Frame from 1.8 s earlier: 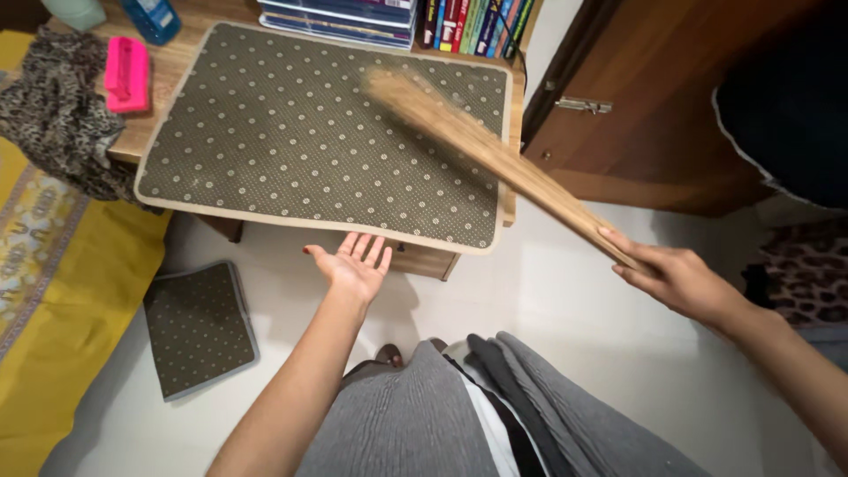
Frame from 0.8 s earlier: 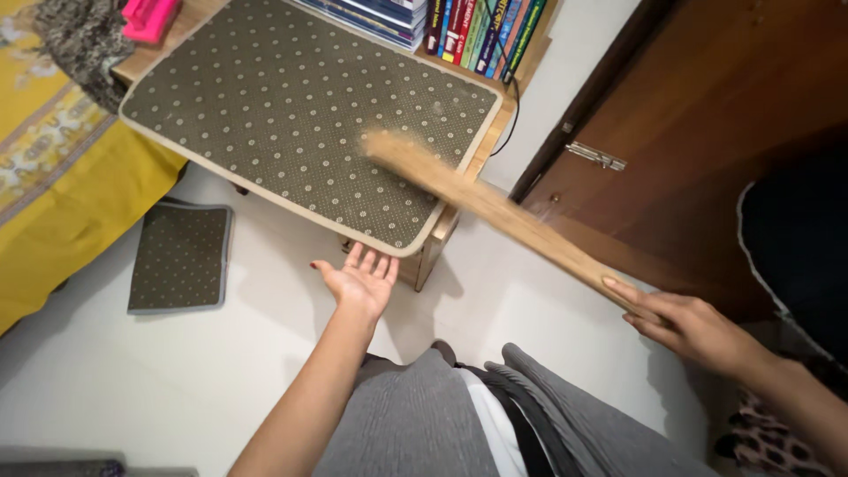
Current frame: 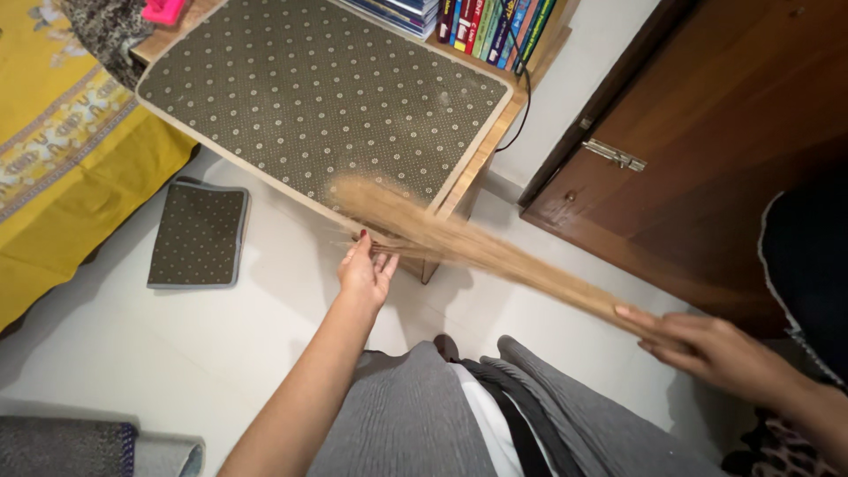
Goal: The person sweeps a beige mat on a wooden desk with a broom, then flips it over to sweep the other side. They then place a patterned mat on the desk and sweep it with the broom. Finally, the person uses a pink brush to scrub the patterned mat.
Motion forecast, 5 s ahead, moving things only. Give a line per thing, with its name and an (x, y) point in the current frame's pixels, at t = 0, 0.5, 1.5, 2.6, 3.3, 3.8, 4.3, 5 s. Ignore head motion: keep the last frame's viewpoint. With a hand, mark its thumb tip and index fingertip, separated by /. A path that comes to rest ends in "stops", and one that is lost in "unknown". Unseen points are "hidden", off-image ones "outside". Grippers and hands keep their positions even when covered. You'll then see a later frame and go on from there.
stick broom with blue handle: (537, 277) (623, 219) (193, 104) (104, 102) (87, 116) (72, 153) (46, 127) (46, 127)
olive dotted mat with beige border: (329, 109) (336, 114) (336, 135) stops
left hand: (363, 234)/(371, 233) (393, 240)/(398, 249) (154, 279)/(164, 247) outside outside outside (34, 111)/(46, 106) (155, 99)/(169, 94)
right hand: (647, 357)/(619, 306) (653, 326)/(659, 275) outside outside outside outside (31, 39)/(49, 45) (185, 60)/(194, 39)

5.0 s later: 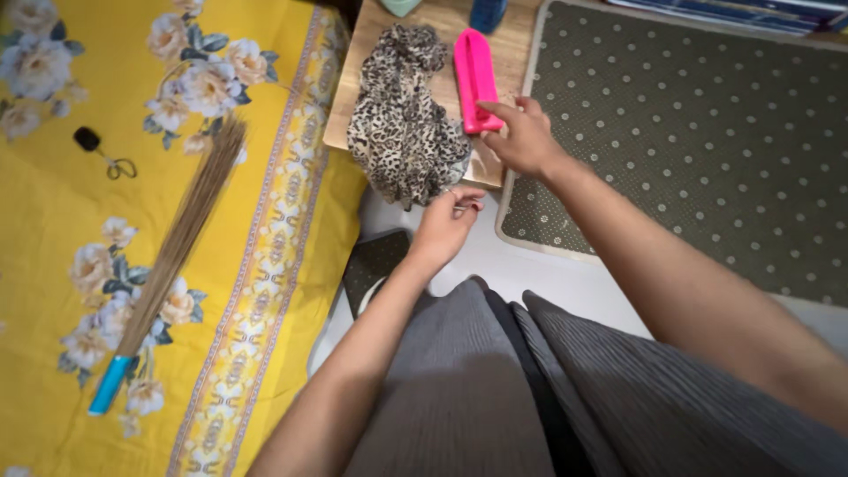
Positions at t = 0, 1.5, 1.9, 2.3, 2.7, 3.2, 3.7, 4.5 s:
pink scrub brush: (477, 82) (600, 78) (595, 93) (655, 95) (713, 106) (727, 115) (838, 142) outside
left hand: (473, 210)/(481, 195) (524, 177)/(547, 111) (524, 173)/(549, 113) (520, 168)/(549, 110) (512, 169)/(540, 111) (508, 166)/(535, 113) (508, 169)/(537, 112) (510, 148)/(527, 120)
right hand: (487, 142)/(482, 106) (585, 96)/(628, 42) (593, 105)/(616, 60) (648, 106)/(690, 61) (709, 114)/(744, 79) (737, 123)/(762, 97) (838, 148)/outside outside

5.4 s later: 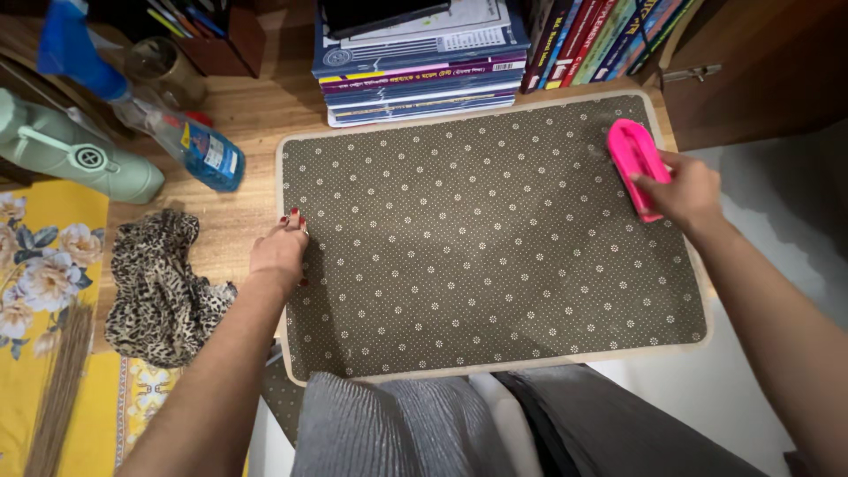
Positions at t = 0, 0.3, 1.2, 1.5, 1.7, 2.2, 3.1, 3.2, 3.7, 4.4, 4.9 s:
pink scrub brush: (639, 168) (662, 172) (655, 210) (663, 223) (663, 226) (681, 248) (723, 297) (700, 279) (749, 309) (659, 233) (663, 210)
left hand: (294, 266)/(302, 242) (296, 266)/(303, 237) (374, 241)/(366, 201) (490, 280)/(493, 217) (483, 278)/(492, 213) (479, 277)/(493, 212) (481, 275)/(493, 213) (480, 276)/(492, 213) (483, 275)/(492, 212) (481, 274)/(492, 212) (486, 276)/(498, 205)
right hand: (636, 183)/(652, 155) (655, 185)/(676, 161) (651, 222)/(671, 196) (658, 234)/(681, 211) (655, 230)/(676, 214) (669, 256)/(695, 242) (703, 302)/(755, 288) (679, 296)/(733, 272) (722, 317)/(774, 305) (648, 258)/(689, 216) (648, 231)/(696, 177)

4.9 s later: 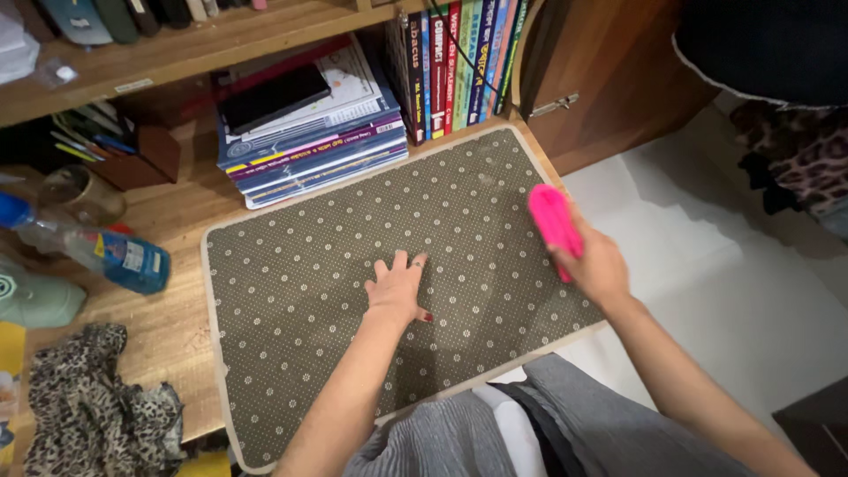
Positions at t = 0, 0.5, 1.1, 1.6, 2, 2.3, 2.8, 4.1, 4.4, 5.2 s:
pink scrub brush: (555, 229) (565, 207) (534, 170) (505, 143) (532, 153) (515, 181) (505, 233) (569, 282) (609, 276) (524, 268)
left hand: (426, 322)/(424, 257) (446, 279)/(433, 218) (445, 278)/(443, 207) (432, 265)/(444, 209) (436, 272)/(442, 214) (443, 277)/(442, 208) (450, 285)/(438, 216) (494, 334)/(489, 270) (469, 325)/(501, 281) (431, 330)/(411, 299)
right hand: (550, 249)/(570, 197) (561, 224)/(581, 180) (530, 188)/(545, 143) (502, 168)/(516, 123) (525, 172)/(542, 133) (517, 201)/(526, 161) (506, 253)/(512, 209) (562, 297)/(577, 260) (600, 295)/(621, 262) (525, 291)/(539, 252)

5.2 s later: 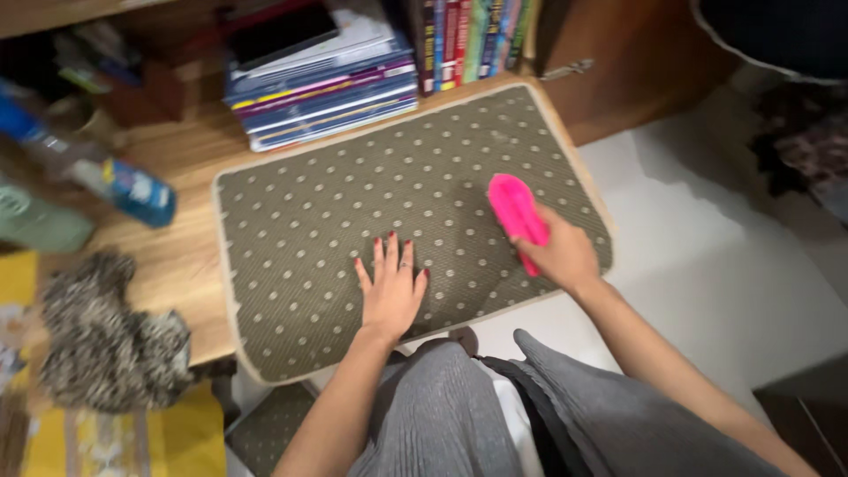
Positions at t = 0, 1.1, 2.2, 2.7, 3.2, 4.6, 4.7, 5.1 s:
pink scrub brush: (518, 220) (433, 217) (462, 158) (275, 207) (265, 238) (272, 283) (272, 280) (376, 254)
left hand: (422, 277)/(405, 247) (310, 300)/(316, 267) (279, 268)/(273, 230) (252, 256)/(263, 221) (258, 264)/(254, 237) (248, 282)/(252, 244) (251, 283)/(259, 245) (252, 273)/(254, 238)
right hand: (517, 242)/(535, 205) (430, 234)/(445, 201) (447, 167)/(476, 162) (272, 213)/(284, 192) (265, 256)/(281, 220) (274, 301)/(282, 257) (272, 305)/(284, 258) (361, 277)/(393, 240)

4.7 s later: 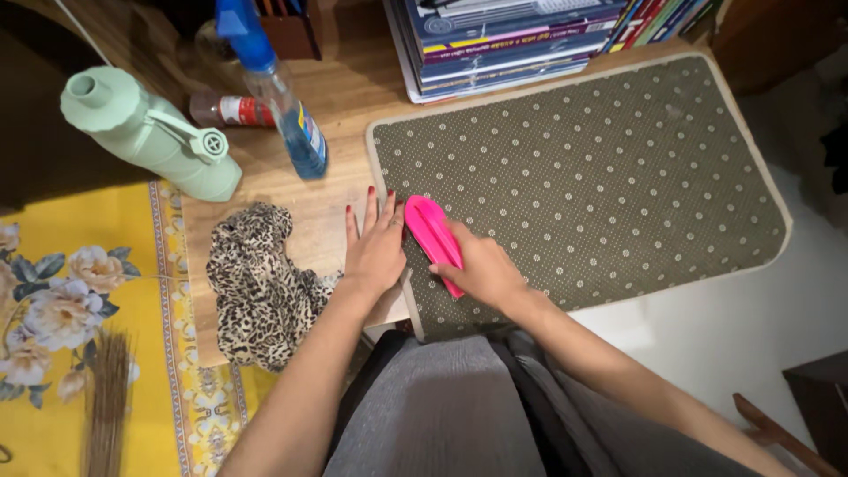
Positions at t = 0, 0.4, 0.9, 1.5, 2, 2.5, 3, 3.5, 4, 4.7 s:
pink scrub brush: (435, 242) (540, 227) (459, 262) (461, 259) (541, 232) (607, 207) (637, 206) (690, 207) (712, 208) (769, 204)
left hand: (393, 241)/(401, 200) (394, 230)/(395, 191) (416, 264)/(407, 223) (415, 268)/(407, 223) (433, 254)/(412, 220) (497, 240)/(458, 218) (554, 249)/(525, 206) (606, 240)/(589, 202) (642, 246)/(631, 207) (638, 248)/(628, 211)
right hand: (436, 269)/(446, 219) (523, 249)/(557, 213) (462, 284)/(474, 242) (465, 281)/(477, 241) (536, 253)/(555, 219) (601, 226)/(618, 192) (640, 227)/(647, 191) (691, 227)/(702, 194) (711, 228)/(725, 196) (760, 217)/(776, 201)

